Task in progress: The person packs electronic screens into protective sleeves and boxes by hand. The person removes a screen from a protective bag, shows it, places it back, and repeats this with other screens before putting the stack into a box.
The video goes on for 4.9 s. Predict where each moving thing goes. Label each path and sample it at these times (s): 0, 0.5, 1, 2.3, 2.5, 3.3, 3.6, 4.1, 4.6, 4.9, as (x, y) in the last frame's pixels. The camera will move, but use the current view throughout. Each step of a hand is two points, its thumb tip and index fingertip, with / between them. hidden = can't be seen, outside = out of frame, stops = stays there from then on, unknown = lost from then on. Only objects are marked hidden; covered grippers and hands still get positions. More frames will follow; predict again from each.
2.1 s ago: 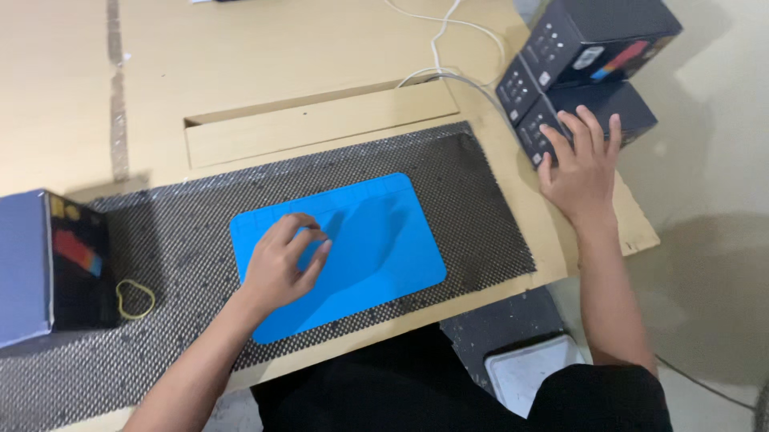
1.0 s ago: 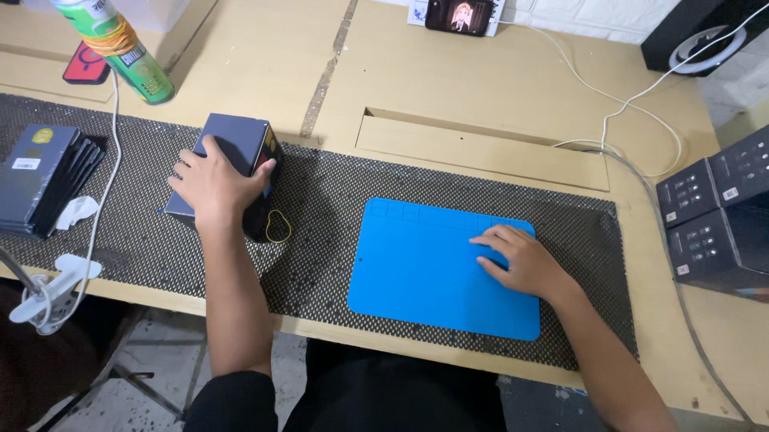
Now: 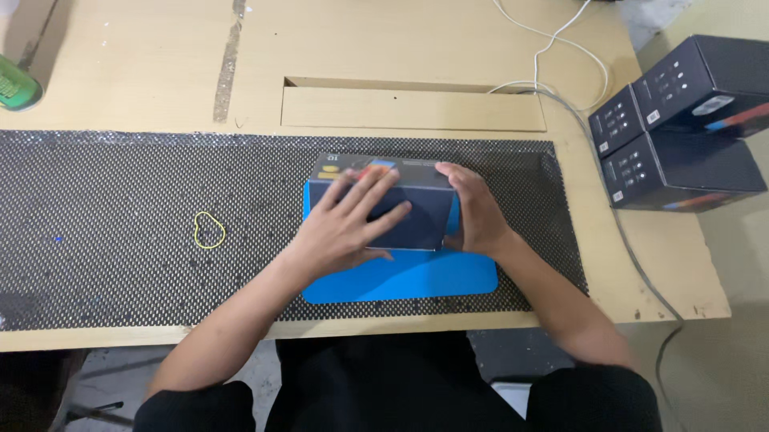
dark blue cardboard box: (382, 204) (377, 166) (389, 171) (389, 170) (388, 170) (391, 165) (389, 163) (390, 167) stops
left hand: (381, 255)/(405, 209) (350, 220)/(316, 125) (362, 219)/(330, 133) (405, 236)/(394, 203) (405, 233)/(393, 207) (401, 226)/(398, 194) (390, 221)/(388, 182) (369, 191)/(354, 161) (342, 168)/(306, 177) (329, 170)/(317, 170)
right hand: (423, 233)/(446, 174) (427, 210)/(445, 147) (440, 205)/(450, 149) (405, 196)/(408, 166) (406, 193)/(407, 174) (419, 92)/(419, 72) (424, 65)/(420, 69) (403, 117)/(405, 88) (399, 128)/(401, 101) (393, 139)/(400, 127)

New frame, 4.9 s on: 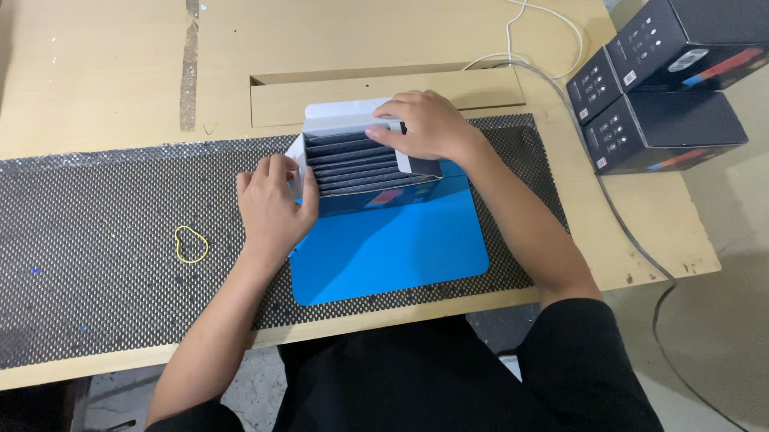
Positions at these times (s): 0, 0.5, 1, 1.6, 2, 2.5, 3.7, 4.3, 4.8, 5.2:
left hand: (307, 170)/(296, 171) (307, 174)/(299, 170) (305, 175)/(298, 174) (306, 173)/(301, 171) (304, 174)/(301, 170) (306, 175)/(306, 172) (309, 173)/(298, 171) (309, 173)/(298, 171) (307, 173)/(298, 172) (358, 291)/(413, 246)
right hand: (370, 132)/(377, 119) (390, 137)/(377, 115) (452, 136)/(425, 92) (441, 152)/(417, 105) (438, 155)/(416, 112) (432, 157)/(413, 115) (434, 154)/(414, 111) stops

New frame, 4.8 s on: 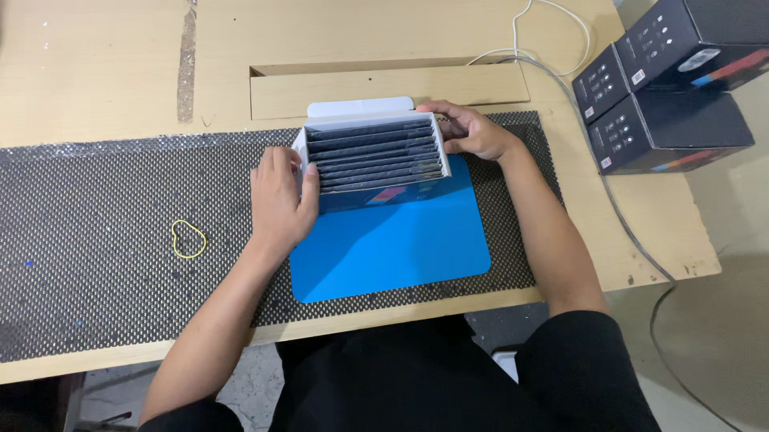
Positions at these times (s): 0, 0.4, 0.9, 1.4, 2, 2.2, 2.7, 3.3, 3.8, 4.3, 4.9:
dark blue cardboard box: (375, 160) (372, 160) (371, 157) (368, 160) (375, 158) (373, 162) (383, 158) (434, 128) (397, 150) (373, 126) (277, 100)
stack of dark sleeved screens: (374, 155) (374, 155) (374, 155) (374, 155) (374, 155) (356, 160) (366, 153) hidden hidden (420, 177) (420, 141)
left hand: (309, 167)/(300, 166) (365, 293)/(420, 246) (380, 409)/outside unknown
right hand: (441, 150)/(419, 105) (442, 148)/(419, 108) (438, 148)/(416, 109) (439, 147)/(416, 109) (393, 173)/(381, 117) (362, 221)/(350, 109) (374, 195)/(373, 108) (488, 120)/(432, 115) (462, 155)/(391, 148) (430, 150)/(388, 154) (461, 127)/(430, 129)

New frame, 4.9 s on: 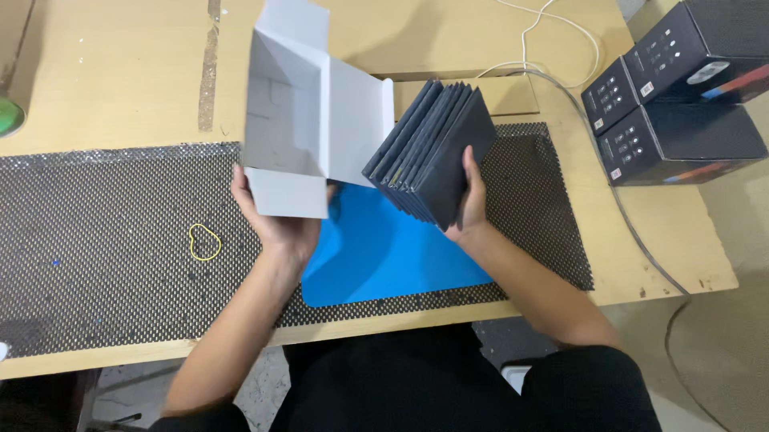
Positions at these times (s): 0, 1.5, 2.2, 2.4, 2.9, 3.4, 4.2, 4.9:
dark blue cardboard box: (294, 114) (196, 120) (200, 127) stops
stack of dark sleeved screens: (430, 152) (454, 139) (403, 182) (390, 209) (387, 216) (379, 229) (363, 180) (379, 136)
dark protective sleeve with gold seal: hidden hidden hidden hidden hidden hidden (368, 217) (383, 145)
left hand: (238, 175)/(281, 160) (282, 153)/(256, 142) (350, 208)/(362, 178) (379, 217)/(408, 230) (373, 236)/(394, 241) (358, 240)/(356, 224) (381, 225)/(327, 149) (401, 164)/(350, 105)
right hand: (470, 139)/(439, 142) (491, 118)/(461, 125) (422, 160)/(397, 170) (414, 183)/(391, 203) (416, 190)/(390, 207) (415, 196)/(388, 200) (379, 239)/(379, 180) (394, 185)/(400, 174)

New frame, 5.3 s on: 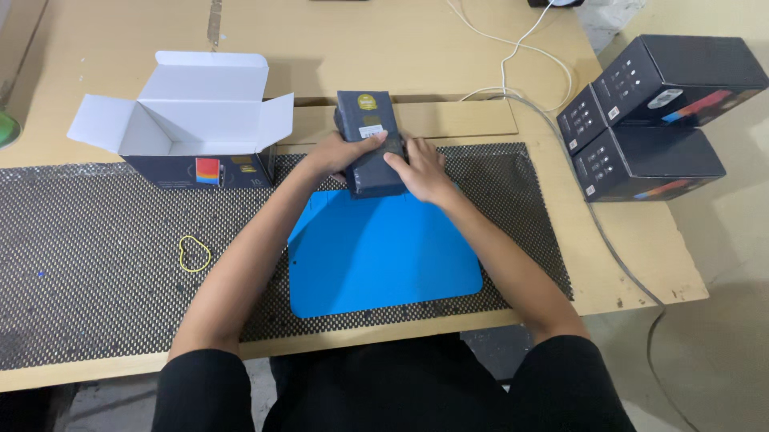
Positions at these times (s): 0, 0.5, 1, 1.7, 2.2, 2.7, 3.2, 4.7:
dark protective sleeve with gold seal: (371, 139) (405, 135) (359, 227) (365, 240) (347, 216) (342, 214) (359, 215) (356, 204)
left hand: (393, 135)/(358, 143) (349, 158)/(347, 138) (383, 263)/(336, 179) (370, 259)/(393, 210) (355, 239)/(371, 189) (350, 234)/(367, 184) (370, 245)/(367, 181) (367, 233)/(358, 174)
right hand: (380, 151)/(400, 141) (423, 151)/(428, 130) (368, 267)/(363, 222) (408, 227)/(399, 228) (421, 192)/(413, 195) (423, 188)/(422, 176) (434, 212)/(419, 211) (507, 139)/(495, 156)

